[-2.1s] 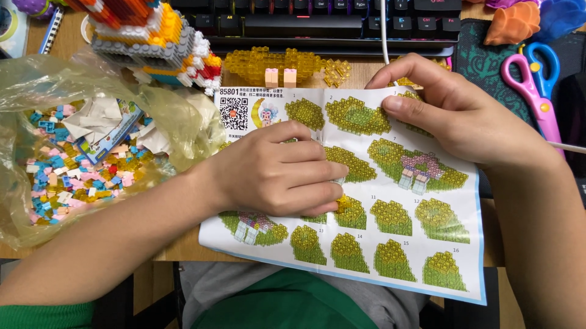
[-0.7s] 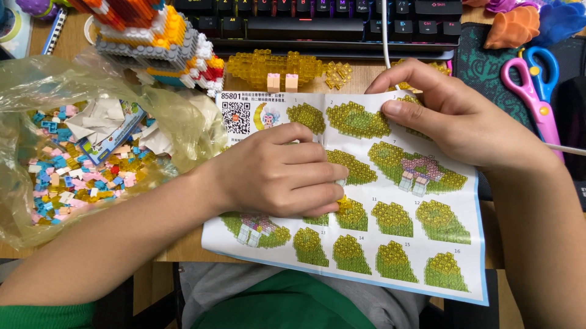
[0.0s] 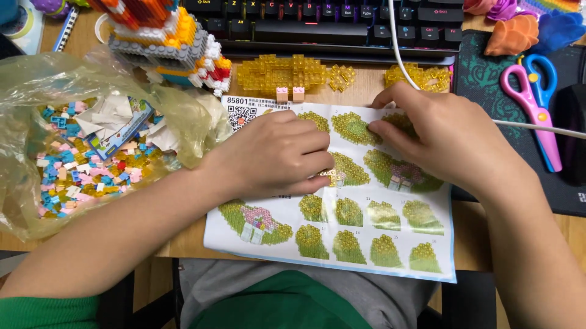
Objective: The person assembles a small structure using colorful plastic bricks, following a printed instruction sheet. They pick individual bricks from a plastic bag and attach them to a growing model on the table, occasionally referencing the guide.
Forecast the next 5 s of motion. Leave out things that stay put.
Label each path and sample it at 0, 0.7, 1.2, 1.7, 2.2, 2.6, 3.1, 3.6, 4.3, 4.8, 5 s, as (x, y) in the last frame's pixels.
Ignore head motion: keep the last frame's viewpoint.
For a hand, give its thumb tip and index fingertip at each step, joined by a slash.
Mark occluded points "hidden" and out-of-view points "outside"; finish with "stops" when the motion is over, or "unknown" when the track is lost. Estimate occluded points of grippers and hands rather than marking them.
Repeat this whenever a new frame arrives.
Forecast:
printed instruction sheet: (333, 186) (329, 175) stops
small cluster of translucent yellow bricks: (331, 176) (326, 170) (307, 225) (288, 212) (285, 247) (297, 199) hidden hidden hidden hidden hidden
left hand: (327, 177)/(316, 165) (316, 187)/(317, 158) (287, 206)/(283, 185) (39, 261)/(46, 251) (84, 230)/(86, 232) (86, 202)/(78, 205) (59, 220)/(52, 217) (75, 223)/(78, 221) (81, 207)/(79, 208) (83, 204)/(76, 200) (82, 203)/(74, 199)
right hand: (375, 128)/(382, 109) (366, 131)/(384, 94) (365, 133)/(378, 103) (324, 193)/(326, 175) (312, 211)/(335, 201) (317, 194)/(333, 175) (108, 243)/(99, 215) (132, 187)/(140, 175) (131, 174)/(114, 148) (132, 158)/(130, 147) (125, 170)/(113, 155)

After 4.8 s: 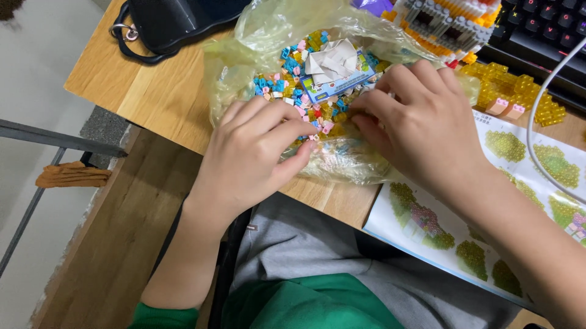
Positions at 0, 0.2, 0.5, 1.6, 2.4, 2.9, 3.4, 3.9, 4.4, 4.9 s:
translucent yellow brick: hidden hidden hidden (411, 180) (501, 214) (498, 214) (497, 212) (498, 212) (495, 213) (488, 198)
left hand: (310, 138)/(309, 133) (308, 137)/(308, 131) (308, 135)/(306, 122) (399, 178)/(402, 166) (489, 211)/(494, 205) (489, 211)/(491, 205) (489, 211)/(490, 204) (493, 208)/(491, 204) (488, 209)/(489, 205) (480, 197)/(481, 195)
right hand: (351, 115)/(358, 103) (341, 122)/(342, 105) (340, 114)/(349, 107) (414, 190)/(420, 168) (568, 257)/(571, 251) (533, 250)/(551, 222) (534, 249)/(543, 214) (538, 245)/(549, 220) (534, 245)/(550, 218) (532, 247)/(548, 217)

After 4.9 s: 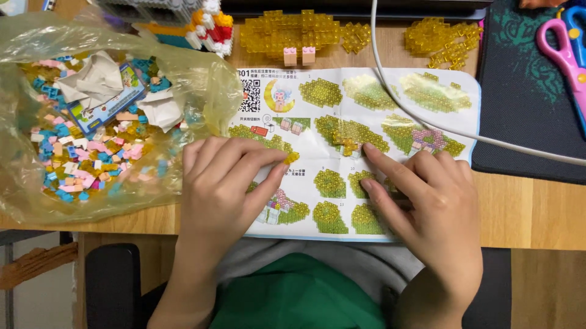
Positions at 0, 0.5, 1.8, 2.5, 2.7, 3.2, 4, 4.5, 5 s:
translucent yellow brick: (291, 158) (281, 150) hidden hidden hidden hidden hidden hidden (208, 173)
left hand: (284, 160)/(282, 159) (277, 158)/(271, 144) (93, 230)/(100, 217) (91, 224)/(95, 227) (90, 222)/(98, 224) (52, 201)/(35, 199) (48, 196)/(37, 188) (64, 211)/(43, 169) (44, 212)/(16, 183)
right hand: (368, 181)/(368, 148) (368, 185)/(368, 153) (172, 216)/(144, 198) (111, 134)/(110, 128) (122, 128)/(121, 110) (55, 175)/(49, 160) (124, 152)/(142, 147) (134, 155)/(158, 142) (88, 194)/(58, 179)

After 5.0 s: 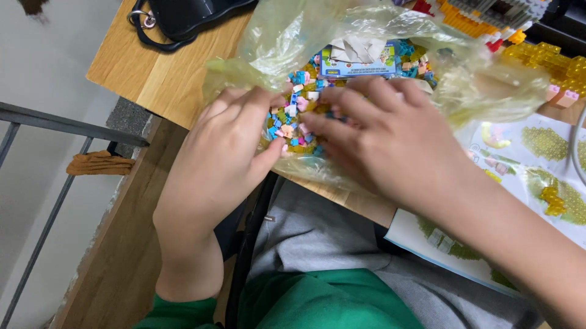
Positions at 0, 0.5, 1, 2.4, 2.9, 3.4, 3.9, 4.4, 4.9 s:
yellow plastic bag of bricks: (353, 93) (353, 93) (353, 93) (353, 93) (342, 67) (354, 76) (354, 76) (348, 84) (343, 93)
translucent yellow brick: hidden hidden hidden hidden hidden (321, 93) (343, 107) hidden hidden
left hand: (281, 140)/(280, 105) (278, 130)/(291, 111) (281, 123)/(295, 107) (282, 99)/(276, 47) (274, 102)/(291, 84) (318, 104)/(314, 76) (338, 117)/(331, 101) (304, 180)/(301, 156) (284, 188)/(281, 181)
right hand: (321, 141)/(306, 117) (350, 122)/(368, 115) (321, 89)/(328, 84) (339, 18)/outside (314, 23)/(308, 20) (327, 104)/(320, 81) (355, 109)/(341, 104) (345, 175)/(339, 155) (355, 200)/(348, 166)

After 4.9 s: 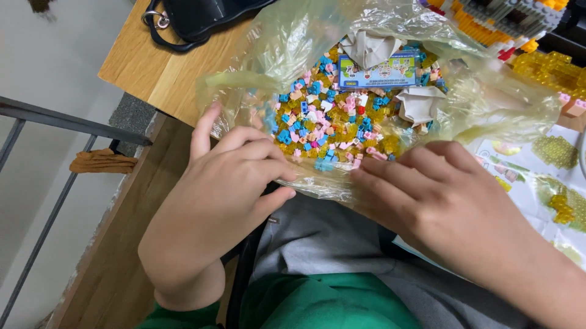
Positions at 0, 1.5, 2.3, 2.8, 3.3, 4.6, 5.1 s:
yellow plastic bag of bricks: (357, 101) (343, 99) (361, 98) (361, 98) (361, 98) (348, 97) (344, 100)
translucent yellow brick: hidden (284, 136) (445, 221) (548, 151) hidden hidden hidden
left hand: (294, 193)/(291, 186) (276, 181)/(271, 165) (431, 213)/(440, 212) (287, 92)/(276, 82) (267, 112)/(265, 85) (228, 133)/(245, 87) (227, 141)/(245, 77)
right hand: (365, 207)/(359, 172) (300, 138)/(289, 127) (450, 241)/(447, 202) (540, 158)/(569, 160) (496, 214)/(504, 204) (294, 178)/(288, 145) (284, 151)/(274, 130)

